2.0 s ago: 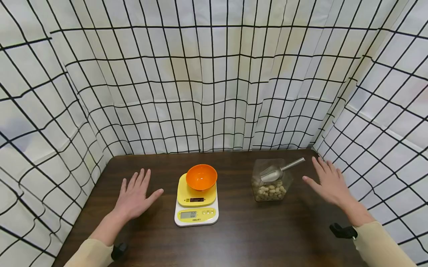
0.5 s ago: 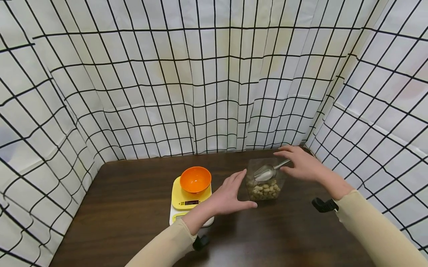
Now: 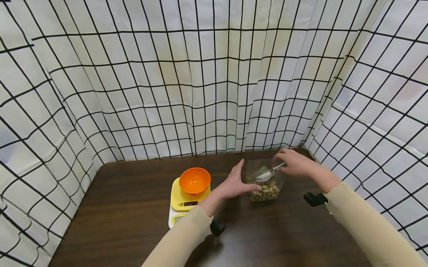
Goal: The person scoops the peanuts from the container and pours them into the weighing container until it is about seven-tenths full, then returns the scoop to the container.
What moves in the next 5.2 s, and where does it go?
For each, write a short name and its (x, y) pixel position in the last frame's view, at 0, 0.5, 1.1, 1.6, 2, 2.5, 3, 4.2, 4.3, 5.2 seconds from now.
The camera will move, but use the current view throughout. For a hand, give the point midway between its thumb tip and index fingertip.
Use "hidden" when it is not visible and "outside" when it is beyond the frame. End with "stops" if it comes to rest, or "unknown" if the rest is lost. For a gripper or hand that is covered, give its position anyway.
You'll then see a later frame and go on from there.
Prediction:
metal scoop: (268, 173) (268, 172) (271, 166) (271, 170) (273, 174) (271, 176) (270, 176) (270, 170) (271, 169) (276, 166)
right hand: (266, 166) (267, 166) (269, 156) (267, 161) (269, 168) (267, 172) (264, 172) (270, 165) (271, 164) (276, 162)

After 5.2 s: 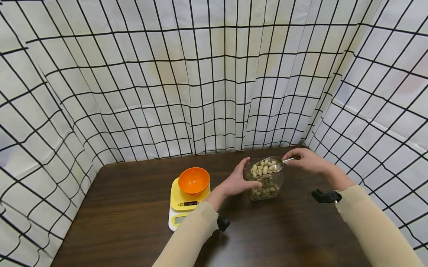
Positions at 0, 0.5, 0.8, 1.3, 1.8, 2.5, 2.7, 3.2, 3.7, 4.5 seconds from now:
metal scoop: (275, 165) (280, 162) (279, 161) (274, 158) (255, 158) (221, 164) (216, 167) (213, 168) (214, 166) (239, 159)
left hand: (246, 169) (246, 169) (245, 168) (234, 163) (193, 167) (179, 181) (180, 182) (181, 182) (181, 181) (187, 172)
right hand: (275, 160) (281, 159) (281, 159) (277, 156) (259, 156) (224, 162) (219, 164) (215, 163) (217, 161) (243, 155)

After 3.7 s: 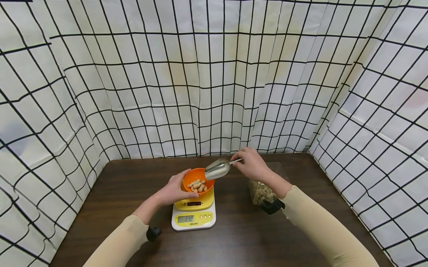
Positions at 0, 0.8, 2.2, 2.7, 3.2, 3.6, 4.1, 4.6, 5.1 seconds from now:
metal scoop: (221, 168) (245, 162) (279, 167) (277, 170) (272, 172) (271, 177) (273, 176) (274, 178) (273, 174)
left hand: (187, 181) (194, 172) (246, 175) (249, 172) stops
right hand: (223, 163) (249, 158) (279, 160) (276, 161) (271, 163) (267, 171) (271, 170) (271, 171) (273, 168)

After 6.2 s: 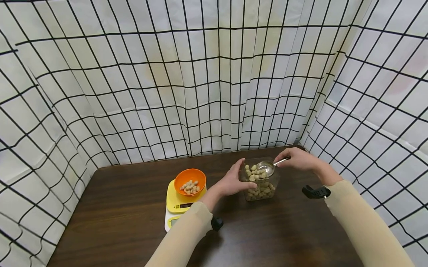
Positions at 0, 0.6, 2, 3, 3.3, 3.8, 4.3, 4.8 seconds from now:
metal scoop: (265, 169) (267, 168) (271, 161) (239, 160) (224, 163) (209, 167) (206, 169) (207, 166)
left hand: (242, 170) (242, 170) (239, 169) (177, 178) (173, 182) (176, 183) stops
right hand: (266, 163) (269, 163) (275, 158) (245, 158) (231, 161) (215, 164) (209, 164) (211, 161)

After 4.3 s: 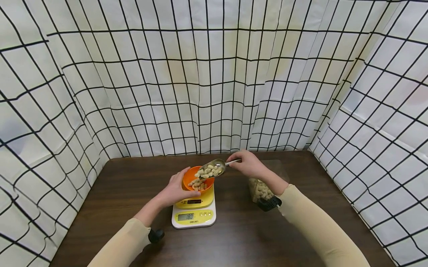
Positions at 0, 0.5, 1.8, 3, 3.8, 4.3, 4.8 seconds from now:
metal scoop: (216, 168) (218, 165) (271, 157) (273, 169) (273, 174) stops
left hand: (187, 179) (188, 179) (222, 172) (252, 170) stops
right hand: (220, 163) (222, 159) (276, 152) (270, 160) (270, 166) (274, 163) (275, 166)

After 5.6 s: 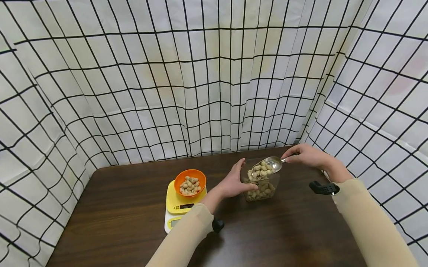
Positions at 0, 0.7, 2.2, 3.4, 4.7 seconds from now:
metal scoop: (271, 165) (272, 163) (228, 163) (206, 172) (238, 157)
left hand: (242, 170) (242, 171) (177, 173) (177, 184) (184, 173)
right hand: (274, 159) (276, 159) (235, 160) (210, 165) (243, 152)

